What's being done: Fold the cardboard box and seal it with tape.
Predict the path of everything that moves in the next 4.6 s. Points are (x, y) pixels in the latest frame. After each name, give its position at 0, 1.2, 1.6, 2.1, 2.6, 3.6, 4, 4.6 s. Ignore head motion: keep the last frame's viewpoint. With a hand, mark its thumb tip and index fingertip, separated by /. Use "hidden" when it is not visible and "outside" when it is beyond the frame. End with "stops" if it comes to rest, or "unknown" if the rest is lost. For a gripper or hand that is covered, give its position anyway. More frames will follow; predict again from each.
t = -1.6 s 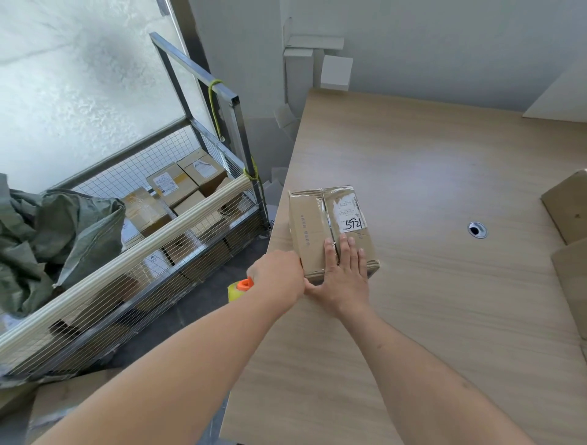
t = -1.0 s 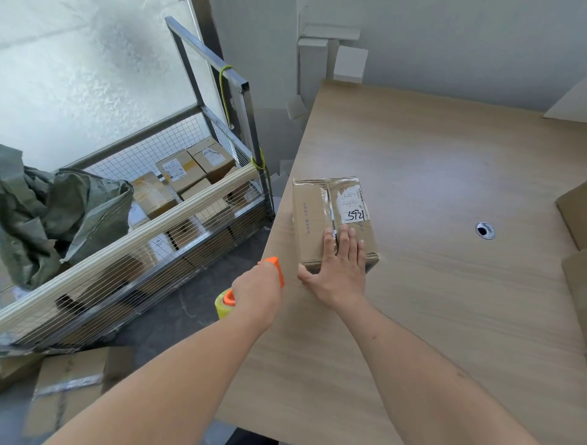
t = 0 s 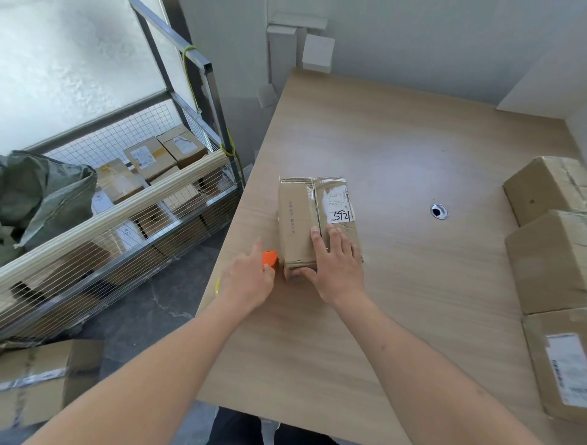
cardboard box with handwritten white label: (318, 223) (325, 230) (326, 231) (329, 231) (336, 232) (359, 245) (351, 245) (351, 242)
orange tape dispenser with tape roll: (248, 275) (284, 300) stops
left hand: (266, 262)/(257, 235) (296, 282)/(305, 241) (292, 277)/(305, 240) (301, 281)/(316, 247) (301, 307)/(322, 272) (325, 260)/(335, 245) (318, 304)/(326, 271) (321, 315)/(332, 275)
right hand: (295, 266)/(317, 226) (363, 267)/(358, 258) (365, 272)/(365, 243) (356, 260)/(375, 238) (316, 297)/(347, 247) (351, 275)/(370, 256) (345, 260)/(362, 240) (337, 300)/(344, 262)

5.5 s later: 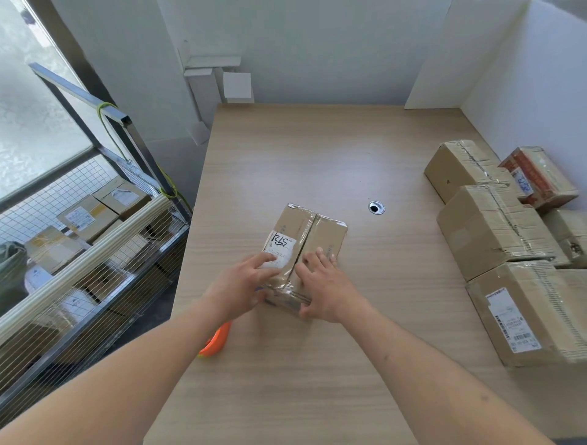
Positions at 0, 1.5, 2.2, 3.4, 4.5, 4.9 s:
cardboard box with handwritten white label: (303, 252) (289, 249) (288, 247) (295, 252) (462, 262) (489, 219)
left hand: (267, 296)/(279, 273) (270, 302)/(276, 296) (248, 286)/(258, 257) (256, 283)/(252, 251) (410, 270)/(405, 231) (443, 231)/(432, 199)
right hand: (300, 309)/(300, 270) (295, 294)/(288, 260) (263, 296)/(288, 260) (269, 290)/(313, 244) (424, 288)/(495, 254) (470, 241)/(511, 211)

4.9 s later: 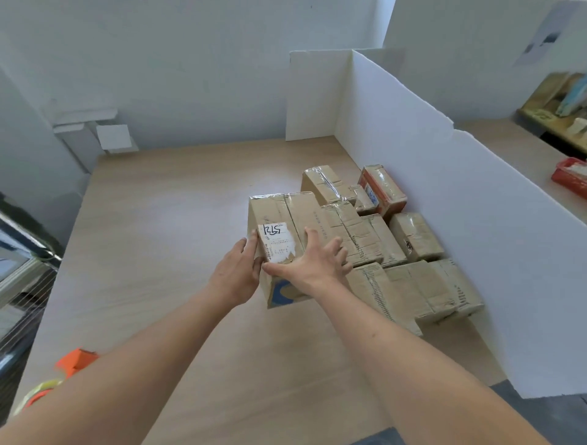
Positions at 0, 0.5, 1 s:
cardboard box with handwritten white label: (291, 240) (272, 199) (278, 191)
left hand: (259, 257)/(251, 229) (244, 215)/(238, 193) (256, 213)/(250, 196)
right hand: (262, 265)/(308, 230) (247, 214)/(285, 193) (258, 206)/(285, 187)

